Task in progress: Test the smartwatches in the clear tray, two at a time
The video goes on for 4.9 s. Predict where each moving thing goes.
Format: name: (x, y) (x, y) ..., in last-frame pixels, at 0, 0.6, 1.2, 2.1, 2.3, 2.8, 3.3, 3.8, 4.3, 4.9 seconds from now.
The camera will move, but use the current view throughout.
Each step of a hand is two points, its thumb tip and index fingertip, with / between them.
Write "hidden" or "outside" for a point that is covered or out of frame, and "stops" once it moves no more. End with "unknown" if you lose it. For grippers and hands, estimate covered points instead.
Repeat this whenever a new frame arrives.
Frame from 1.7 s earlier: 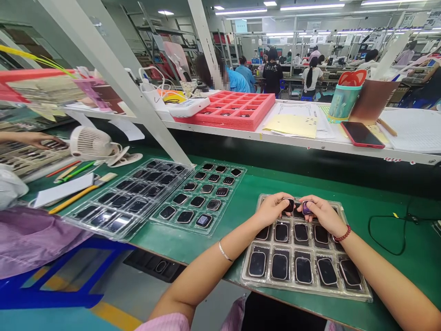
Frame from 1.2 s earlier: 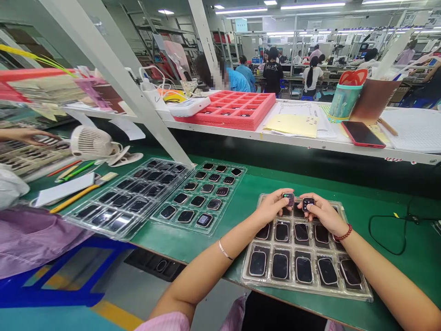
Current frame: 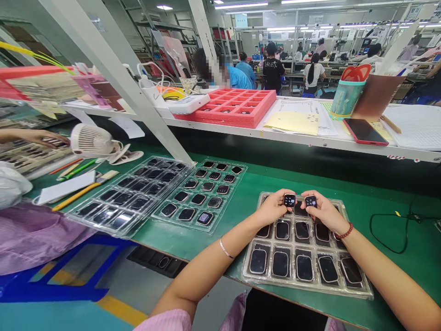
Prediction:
left hand: (288, 211)/(296, 196) (293, 211)/(296, 191) (293, 201)/(297, 198) (294, 204)/(296, 199) (293, 204)/(296, 199) (292, 205)/(296, 199) (290, 205)/(294, 195) (289, 207)/(294, 193) (292, 205)/(295, 196) (286, 208)/(296, 194)
right hand: (304, 208)/(302, 198) (305, 211)/(302, 195) (308, 200)/(301, 197) (306, 202)/(300, 199) (306, 202)/(300, 199) (306, 202)/(300, 199) (305, 209)/(298, 196) (304, 209)/(298, 196) (305, 204)/(300, 193) (306, 209)/(300, 194)

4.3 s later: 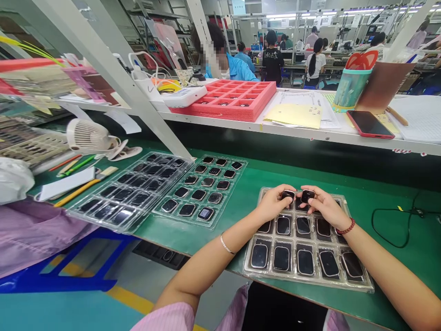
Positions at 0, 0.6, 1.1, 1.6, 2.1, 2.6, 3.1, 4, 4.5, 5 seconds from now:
black square smartwatch: (307, 196) (307, 196) (307, 193) (303, 198) (303, 198) (307, 199) (309, 198) (320, 207) (320, 207) hidden
black square smartwatch: hidden hidden hidden hidden hidden hidden hidden (336, 205) (331, 203) (313, 202)
left hand: (293, 200)/(296, 191) (287, 204)/(297, 189) (293, 199)/(296, 184) (295, 206)/(298, 187) (296, 206)/(297, 190) (296, 205)/(298, 191) (292, 199)/(295, 190) (306, 206)/(309, 202) (312, 201)/(314, 195) (298, 200)/(300, 188)
right hand: (307, 199)/(301, 189) (307, 204)/(301, 189) (307, 198)/(302, 183) (304, 204)/(299, 192) (304, 205)/(298, 193) (303, 205)/(298, 192) (306, 200)/(301, 192) (340, 209)/(340, 206) (332, 201)/(325, 196) (317, 207)/(308, 194)

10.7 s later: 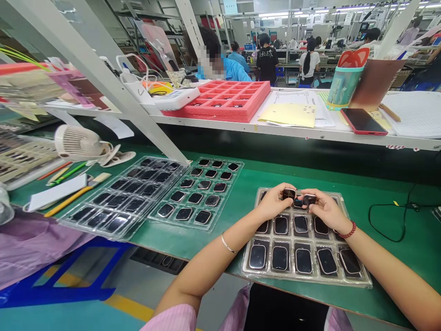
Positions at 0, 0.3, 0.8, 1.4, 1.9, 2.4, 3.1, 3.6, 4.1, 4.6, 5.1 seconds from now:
left hand: (292, 201)/(296, 192) (294, 202)/(298, 191) (291, 202)/(298, 191) (292, 202)/(298, 192) (297, 200)/(297, 195) (294, 192)/(298, 192) (295, 202)/(300, 188) stops

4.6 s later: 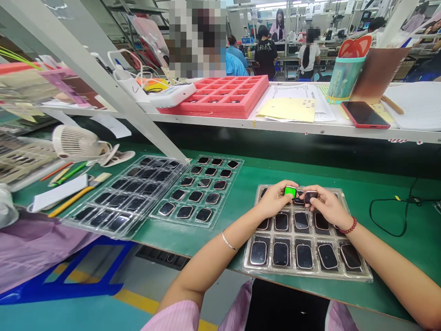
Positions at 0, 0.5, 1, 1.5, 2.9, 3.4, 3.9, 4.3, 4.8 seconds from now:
black square smartwatch: (290, 192) (290, 191) (290, 187) (286, 181) (293, 194) (293, 195) (294, 194) (293, 194) (289, 192)
black square smartwatch: (311, 197) (309, 196) (314, 189) (322, 183) (313, 197) stops
left hand: (295, 198)/(298, 187) (294, 200)/(298, 186) (297, 200)/(296, 179) (283, 176)/(295, 184) (296, 202)/(301, 187) (297, 200)/(301, 191) (297, 202)/(301, 190) (293, 203)/(301, 187) (291, 211)/(298, 188)
right hand: (309, 201)/(303, 191) (309, 203)/(301, 188) (310, 198)/(308, 178) (326, 179)/(309, 186) (308, 202)/(305, 194) (310, 199)/(305, 194) (308, 202)/(304, 195) stops

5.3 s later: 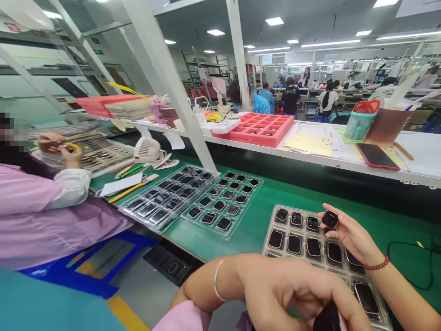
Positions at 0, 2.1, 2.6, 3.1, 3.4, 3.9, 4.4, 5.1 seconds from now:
black square smartwatch: (328, 318) (310, 225) (307, 214) (306, 213) (310, 212) stops
black square smartwatch: (330, 219) (373, 244) (325, 217) (324, 219) (324, 214) (323, 215) stops
left hand: outside (311, 244)/(322, 215) (309, 220)/(313, 211) (310, 220)/(313, 209) (312, 215)/(314, 203) (311, 212)/(314, 204) (313, 216)/(314, 205) (314, 218)/(314, 210)
right hand: (338, 214)/(325, 206) (363, 251)/(346, 213) (323, 220)/(319, 209) (322, 223)/(317, 210) (326, 217)/(322, 201) (326, 218)/(321, 206) (325, 220)/(319, 208) (323, 220)/(317, 209)

